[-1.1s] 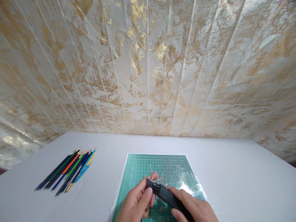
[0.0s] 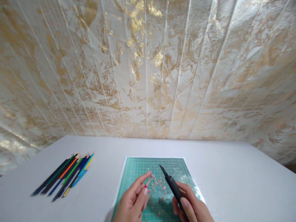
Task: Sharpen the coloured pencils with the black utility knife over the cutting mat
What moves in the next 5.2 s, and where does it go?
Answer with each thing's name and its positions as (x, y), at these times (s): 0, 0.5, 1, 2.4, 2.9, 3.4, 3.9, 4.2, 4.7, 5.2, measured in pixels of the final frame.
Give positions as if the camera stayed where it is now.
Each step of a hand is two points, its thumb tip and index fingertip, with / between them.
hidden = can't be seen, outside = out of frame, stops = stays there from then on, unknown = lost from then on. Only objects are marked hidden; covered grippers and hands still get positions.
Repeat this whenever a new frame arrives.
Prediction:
black utility knife: hidden hidden (176, 183) (187, 196) (188, 196) (179, 196) (178, 202) (180, 200) (183, 199) (183, 202)
pink coloured pencil: (146, 187) (145, 188) (144, 186) (146, 197) (141, 194) (137, 206) (117, 178) (119, 183) (85, 202) outside
left hand: (150, 186)/(151, 174) (149, 186)/(150, 173) (147, 185)/(147, 172) (155, 215)/(157, 190) (151, 189)/(142, 203) (147, 208)/(148, 213) (129, 173)/(132, 179) (129, 183)/(134, 174) (77, 207)/(99, 190) outside/(104, 209)

